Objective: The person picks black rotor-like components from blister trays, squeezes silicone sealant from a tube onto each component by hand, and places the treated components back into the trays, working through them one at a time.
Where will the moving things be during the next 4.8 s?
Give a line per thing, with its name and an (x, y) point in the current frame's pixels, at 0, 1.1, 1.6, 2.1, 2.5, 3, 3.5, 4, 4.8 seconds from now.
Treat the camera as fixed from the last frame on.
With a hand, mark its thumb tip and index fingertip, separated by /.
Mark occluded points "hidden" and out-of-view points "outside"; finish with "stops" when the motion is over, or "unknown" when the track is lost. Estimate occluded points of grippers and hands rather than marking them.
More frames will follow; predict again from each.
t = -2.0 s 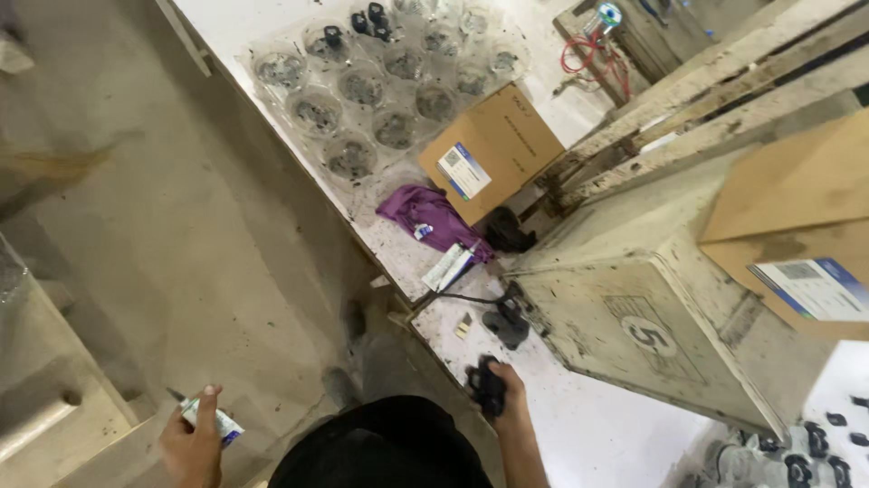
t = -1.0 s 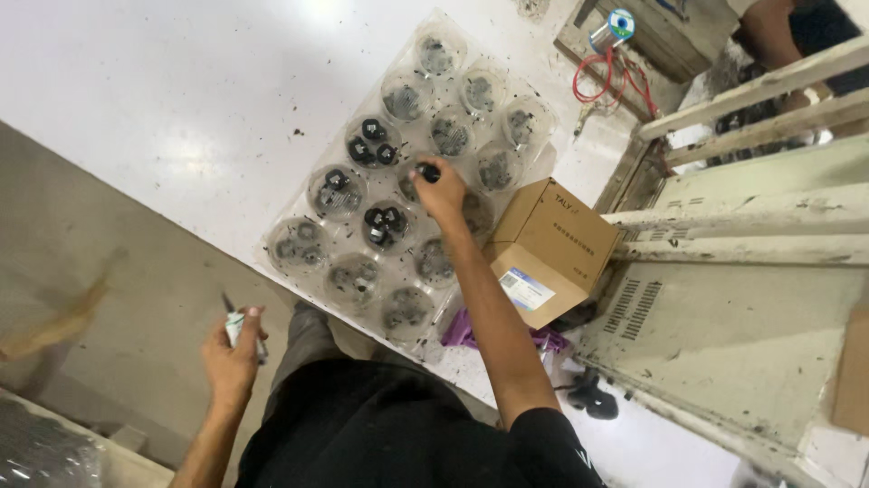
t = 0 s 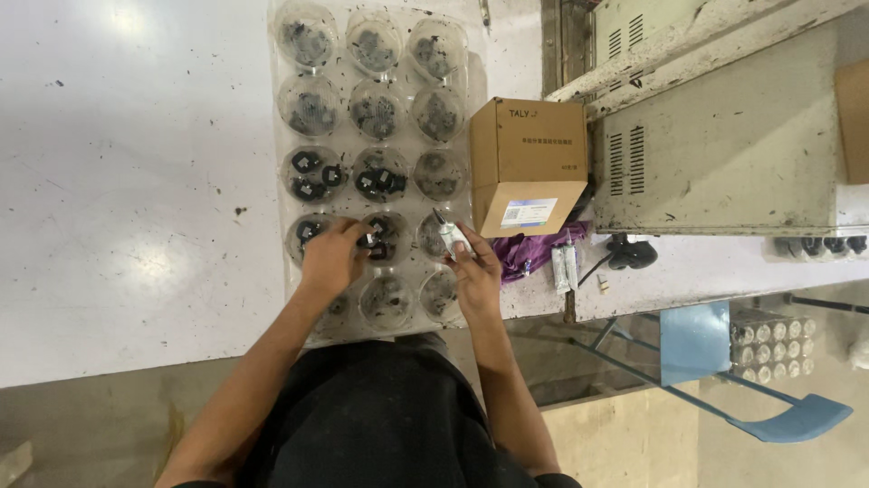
white and blue sealant tube: (454, 239) (447, 183) (432, 203) (429, 209) (427, 213) (437, 223) (437, 228) (460, 218) (459, 238)
black rotor-like component: (365, 239) (365, 140) (363, 156) (363, 167) (357, 167) (377, 194) (375, 203) (332, 185) (321, 258)
left hand: (368, 255)/(370, 230) (371, 163)/(365, 118) (368, 182)/(364, 134) (366, 191)/(361, 141) (364, 190)/(355, 146) (368, 207)/(380, 177) (362, 209)/(384, 189) (343, 200)/(328, 168) (317, 270)/(321, 247)
right hand: (459, 247)/(460, 229) (445, 188)/(468, 195) (433, 205)/(452, 220) (439, 216)/(450, 231) (439, 220)/(448, 234) (434, 226)/(458, 246) (436, 228)/(457, 250) (454, 227)/(479, 238) (457, 246)/(479, 255)

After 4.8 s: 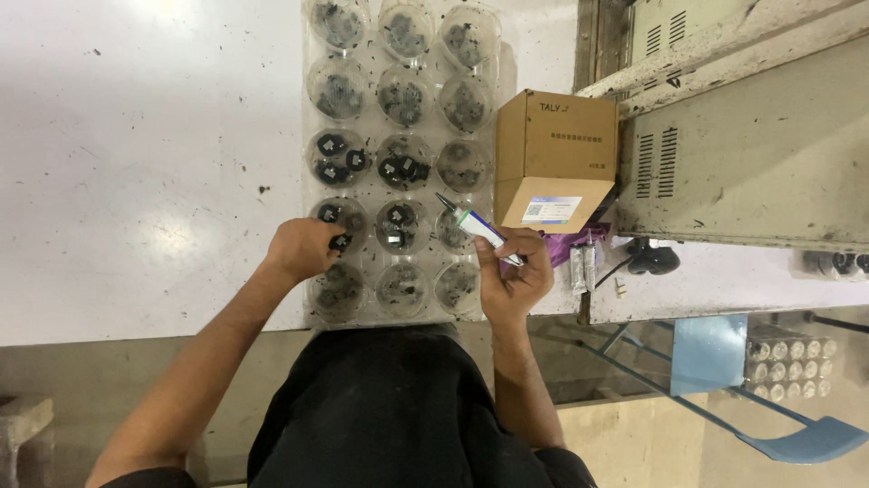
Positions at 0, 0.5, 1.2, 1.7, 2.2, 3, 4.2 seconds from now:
white and blue sealant tube: (482, 230) (491, 239) (503, 249) (468, 275) (453, 208) (450, 234) (448, 235)
black rotor-like component: hidden (396, 215) (382, 196) (389, 212) (387, 159) (388, 187) (398, 213)
left hand: (335, 254)/(340, 232) (400, 224)/(386, 208) (386, 213)/(387, 186) (402, 229)/(390, 187) (389, 182)/(389, 139) (391, 209)/(392, 163) (387, 223)/(402, 201)
right hand: (479, 239)/(501, 249) (489, 249)/(509, 257) (500, 260)/(523, 264) (464, 277)/(486, 295) (449, 211)/(471, 223) (464, 242)/(468, 255) (451, 237)/(469, 257)

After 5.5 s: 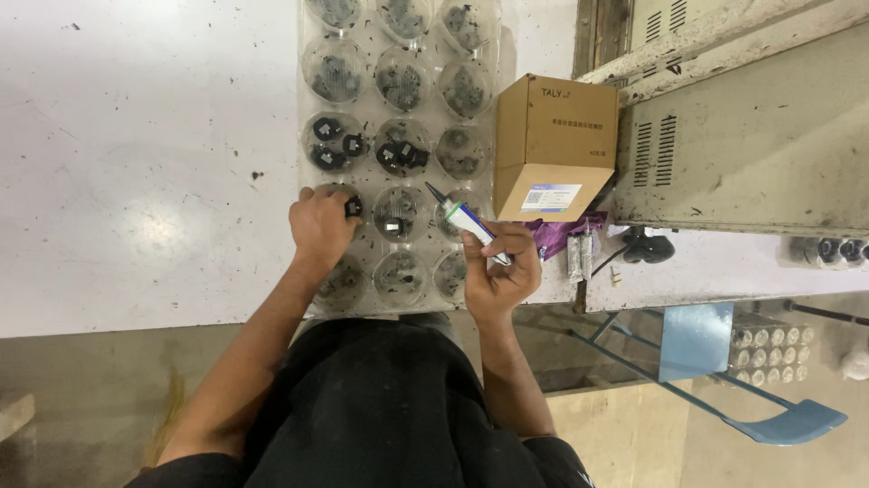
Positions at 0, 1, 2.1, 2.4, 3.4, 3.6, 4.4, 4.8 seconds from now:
white and blue sealant tube: (471, 226) (476, 199) (457, 216) (457, 218) (462, 228) (463, 231) (503, 232) (497, 253)
black rotor-like component: (392, 226) (399, 128) (398, 171) (398, 175) (412, 207) (411, 208) (399, 203) (407, 225)
left hand: (355, 220)/(347, 197) (414, 148)/(397, 103) (394, 189)/(403, 143) (401, 193)/(405, 147) (402, 212)/(409, 186) (397, 214)/(410, 189) (396, 213)/(395, 185) (386, 230)/(405, 209)
right hand: (468, 234)/(489, 248) (470, 209)/(494, 217) (463, 221)/(474, 238) (464, 226)/(476, 242) (462, 231)/(481, 251) (459, 231)/(481, 253) (494, 236)/(516, 252) (490, 256)/(509, 270)

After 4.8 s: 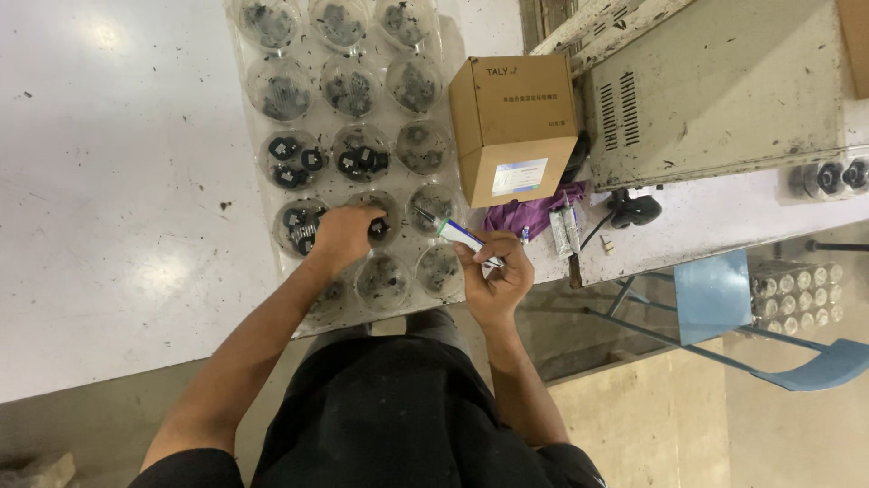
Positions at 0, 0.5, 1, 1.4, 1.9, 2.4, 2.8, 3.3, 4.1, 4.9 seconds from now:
white and blue sealant tube: (466, 240) (465, 245) (481, 236) (451, 265) (447, 265) (444, 257) (444, 257) (443, 258) (456, 248) (484, 226)
black rotor-like component: hidden hidden (325, 139) (372, 210) (371, 208) (372, 210) (374, 210) (372, 211) (392, 227) (343, 172)
left hand: (366, 238)/(382, 214) (358, 172)/(348, 159) (342, 141)/(340, 124) (394, 229)/(382, 186) (376, 227)/(373, 181) (380, 230)/(377, 183) (382, 232)/(377, 184) (382, 232)/(375, 185) (390, 241)/(401, 212) (356, 184)/(339, 156)
right hand: (459, 245)/(480, 255) (459, 251)/(478, 261) (481, 245)/(497, 256) (447, 267)/(469, 286) (445, 265)/(468, 290) (450, 258)/(466, 285) (453, 257)/(467, 285) (451, 259)/(466, 285) (452, 243)/(477, 269) (476, 229)/(500, 251)

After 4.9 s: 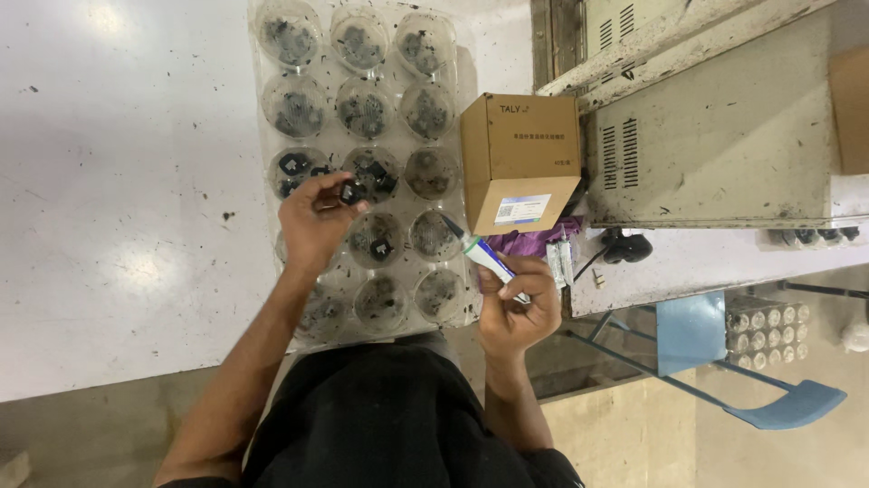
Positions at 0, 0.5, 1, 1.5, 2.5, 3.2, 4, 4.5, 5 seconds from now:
white and blue sealant tube: (492, 263) (486, 271) (497, 276) (489, 285) (484, 280) (457, 262) (434, 219) stops
black rotor-like component: (352, 192) (361, 187) (374, 172) hidden hidden hidden hidden hidden hidden
black rotor-like component: hidden hidden hidden hidden (376, 138) (378, 207) (366, 176) (367, 181) (366, 186)
left hand: (363, 205)/(349, 176) (369, 201)/(345, 189) (380, 183)/(363, 163) (381, 164)/(382, 134) (382, 142)/(373, 121) (387, 225)/(380, 185) (366, 199)/(368, 155) (371, 204)/(368, 160) (372, 206)/(365, 162)
right hand: (484, 265)/(506, 289) (480, 274)/(501, 296) (490, 279)/(510, 299) (482, 288)/(502, 305) (477, 286)/(496, 301) (451, 266)/(474, 279) (435, 225)/(452, 238) (435, 225)/(453, 240) (439, 227)/(455, 245)

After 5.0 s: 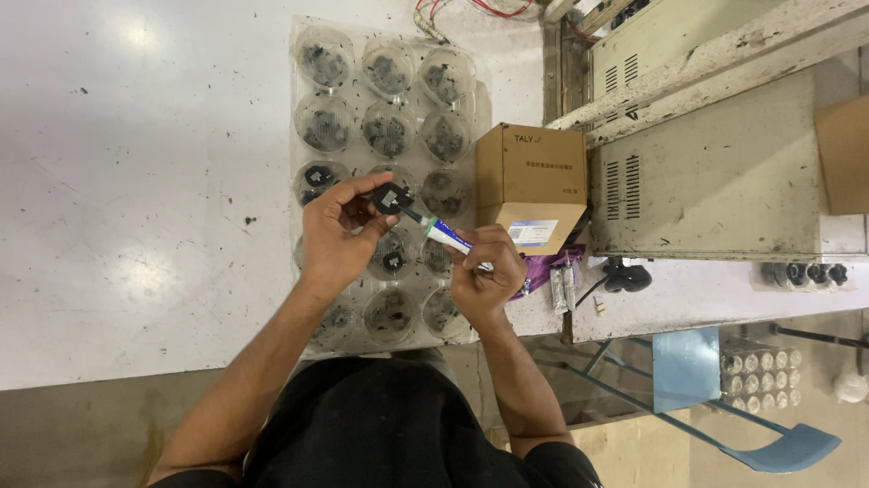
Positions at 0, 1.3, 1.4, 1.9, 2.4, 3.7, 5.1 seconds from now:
white and blue sealant tube: (452, 240) (460, 251) (459, 251) (504, 254) (506, 279) (543, 273) (579, 302)
black rotor-like component: (390, 199) (406, 227) (402, 227) (375, 175) (384, 177) (398, 180) (398, 180)
black rotor-like component: hidden hidden hidden (401, 200) (401, 200) (375, 206) (514, 258)
left hand: (393, 219)/(391, 177) (392, 233)/(410, 215) (392, 231)/(410, 213) (379, 188)/(369, 161) (370, 180)/(380, 170) (387, 214)/(385, 193) (521, 276)/(519, 234)
right hand: (455, 243)/(471, 260) (459, 251)/(479, 273) (459, 252)/(478, 274) (496, 257)/(517, 277) (499, 282)/(517, 300) (538, 277)/(557, 289) (570, 305)/(605, 320)

